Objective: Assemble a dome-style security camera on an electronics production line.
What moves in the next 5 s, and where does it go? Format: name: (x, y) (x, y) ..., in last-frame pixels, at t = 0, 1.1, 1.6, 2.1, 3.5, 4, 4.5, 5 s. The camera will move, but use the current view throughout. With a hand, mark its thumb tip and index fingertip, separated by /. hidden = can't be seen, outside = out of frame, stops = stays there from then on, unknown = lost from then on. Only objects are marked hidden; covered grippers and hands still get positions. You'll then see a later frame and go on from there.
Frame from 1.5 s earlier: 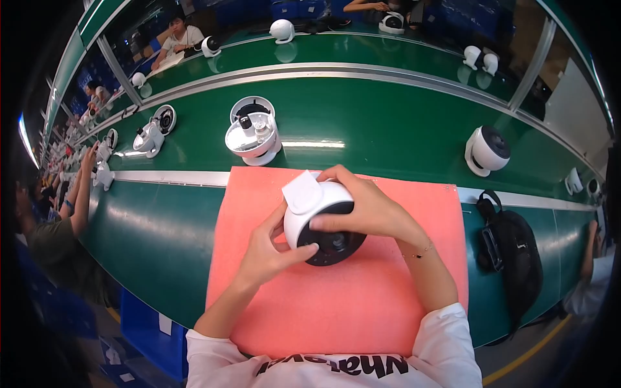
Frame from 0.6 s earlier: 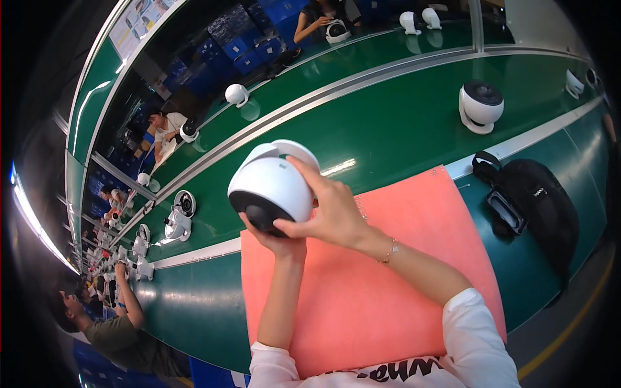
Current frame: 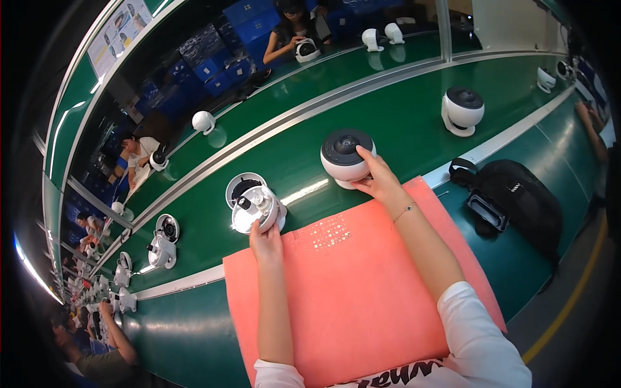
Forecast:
white dome camera with black face: (348, 158) (365, 150) stops
white dome camera with black face: (255, 206) (253, 285) (293, 297) (268, 311) (227, 318) (213, 320) (205, 321) (202, 319)
left hand: (253, 218)/(255, 213) (244, 273)/(243, 257) (280, 272)/(281, 253) (250, 327)/(258, 311) (236, 328)/(226, 337) (222, 328)/(213, 337) (214, 331)/(206, 338) (204, 332)/(203, 304)
right hand: (357, 146)/(358, 151) (313, 257)/(297, 234) (302, 287)/(288, 259) (285, 312)/(286, 279) (232, 326)/(229, 304) (223, 330)/(209, 312) (216, 336)/(198, 323) (197, 313)/(209, 288)

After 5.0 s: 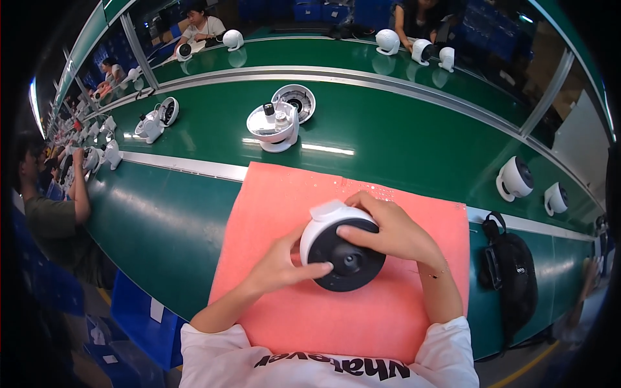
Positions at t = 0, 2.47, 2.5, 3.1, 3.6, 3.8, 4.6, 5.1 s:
white dome camera with black face: (342, 247) (484, 179) stops
white dome camera with black face: (279, 118) (279, 118) (279, 118) (323, 131) (305, 220) (292, 248) (263, 228) (241, 225)
left hand: (331, 267)/(321, 223) (290, 120)/(296, 117) (292, 122)/(298, 119) (263, 108)/(278, 119) (304, 194)/(310, 199) (316, 224)/(324, 226) (255, 270)/(254, 239) (210, 215)/(219, 208)
right hand: (341, 237)/(353, 208) (300, 49)/(320, 40) (306, 48)/(324, 40) (381, 184)/(365, 166) (339, 208)/(348, 179) (305, 251)/(307, 213) (266, 198)/(279, 180) (252, 206)/(277, 189)

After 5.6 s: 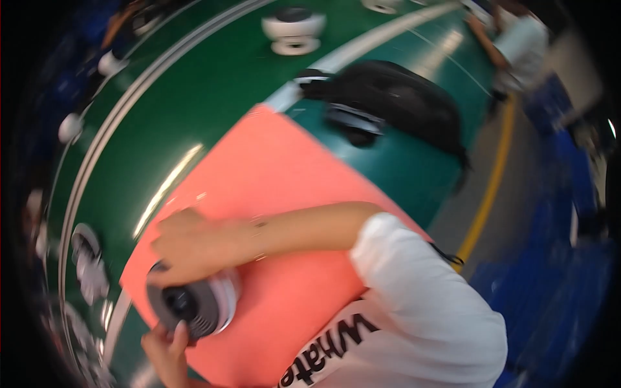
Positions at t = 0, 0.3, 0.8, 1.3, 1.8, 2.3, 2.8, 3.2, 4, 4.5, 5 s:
white dome camera with black face: (192, 301) (229, 274) (227, 276) (219, 288) (215, 297) (184, 332) (94, 330) (96, 235) (134, 176) stops
white dome camera with black face: (90, 264) (90, 264) (90, 264) (90, 264) (90, 264) (90, 264) (90, 264) (90, 264) (117, 221) (138, 278) (177, 358)
left hand: (187, 316)/(187, 320) (221, 300)/(218, 321) (224, 303)/(215, 323) (220, 315)/(209, 330) (214, 321)/(214, 331) (217, 360)/(158, 328) (107, 352)/(91, 301) (84, 256)/(98, 215) (94, 263)/(107, 256) (95, 288)/(101, 270) (135, 289)/(127, 273)
right hand: (166, 272)/(184, 249) (199, 256)/(229, 234) (237, 305)/(202, 278) (219, 309)/(190, 302) (176, 290)/(177, 274) (198, 362)/(150, 309) (153, 348)/(87, 285) (121, 244)/(117, 184) (176, 235)/(142, 217) (180, 304)/(153, 304) (218, 351)/(193, 318)

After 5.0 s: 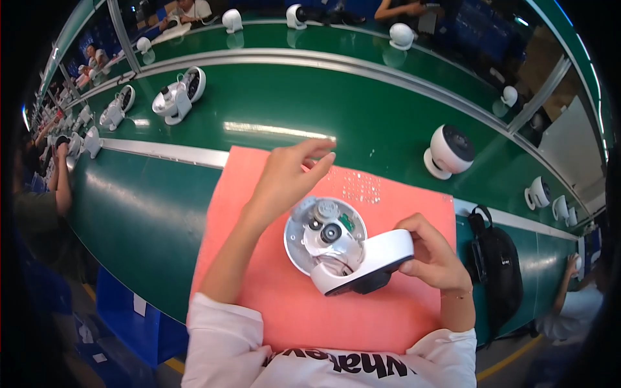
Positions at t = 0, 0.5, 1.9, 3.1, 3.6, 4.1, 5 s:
white dome camera with black face: (340, 245) (318, 263) (312, 259) (313, 255) (305, 273) (283, 305) (243, 304)
left hand: (333, 169)/(332, 153) (303, 319)/(305, 293) (301, 337)/(288, 307) (281, 264)/(263, 216) (266, 294)/(270, 254) (247, 341)/(250, 296) (227, 320)/(205, 296)
right hand: (393, 274)/(391, 240) (372, 335)/(381, 318) (361, 329)/(373, 294) (372, 295)/(363, 249) (351, 292)/(351, 218) (336, 338)/(332, 268) (277, 277)/(304, 281)

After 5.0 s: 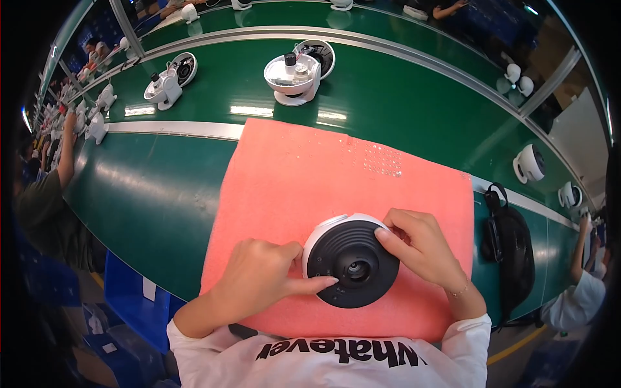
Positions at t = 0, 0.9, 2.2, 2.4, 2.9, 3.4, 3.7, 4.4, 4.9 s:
white dome camera with black face: (351, 260) (321, 272) (247, 223) (278, 53) (442, 85) (481, 126) stops
white dome camera with black face: (299, 73) (299, 73) (299, 73) (299, 73) (299, 73) (350, 81) (274, 98) (230, 259) (190, 258)
left hand: (321, 283)/(295, 263) (297, 289)/(262, 276) (259, 249)/(267, 137) (200, 97)/(270, 68) (345, 67)/(359, 87) (306, 74)/(309, 81) (204, 75)/(224, 86) (277, 193)/(295, 196) (216, 298)/(215, 271)
right hand: (377, 234)/(391, 238) (338, 298)/(312, 279) (289, 247)/(362, 119) (282, 197)/(384, 73) (444, 103)/(431, 103) (390, 127)/(405, 107) (364, 158)/(352, 147) (269, 255)/(264, 210) (253, 250)/(252, 206)

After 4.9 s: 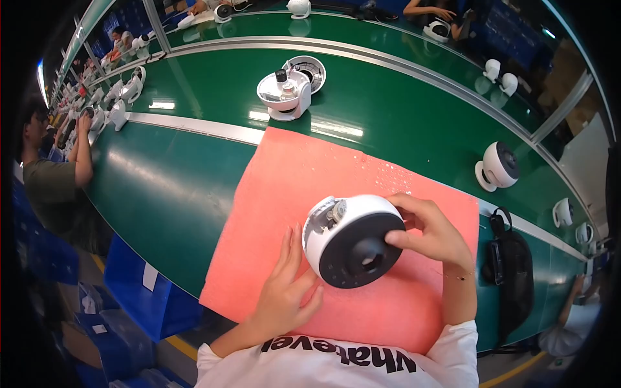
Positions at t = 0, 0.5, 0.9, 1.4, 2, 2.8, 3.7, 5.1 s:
white dome camera with black face: (353, 241) (331, 233) (317, 229) (292, 227) (270, 227) (240, 95) (461, 145) (472, 149)
white dome camera with black face: (290, 87) (290, 87) (290, 87) (290, 87) (290, 87) (290, 87) (363, 105) (291, 258)
left hand: (315, 284)/(322, 260) (312, 255)/(288, 246) (301, 253)/(264, 249) (292, 249)/(250, 247) (273, 238)/(268, 232) (208, 119)/(256, 105) (339, 107)/(339, 114) (249, 229)/(267, 209)
right hand: (384, 237)/(376, 208) (354, 210)/(365, 220) (342, 202)/(359, 201) (319, 254)/(290, 235) (296, 201)/(306, 184) (253, 192)/(327, 100) (458, 142)/(466, 163) (320, 286)/(321, 246)

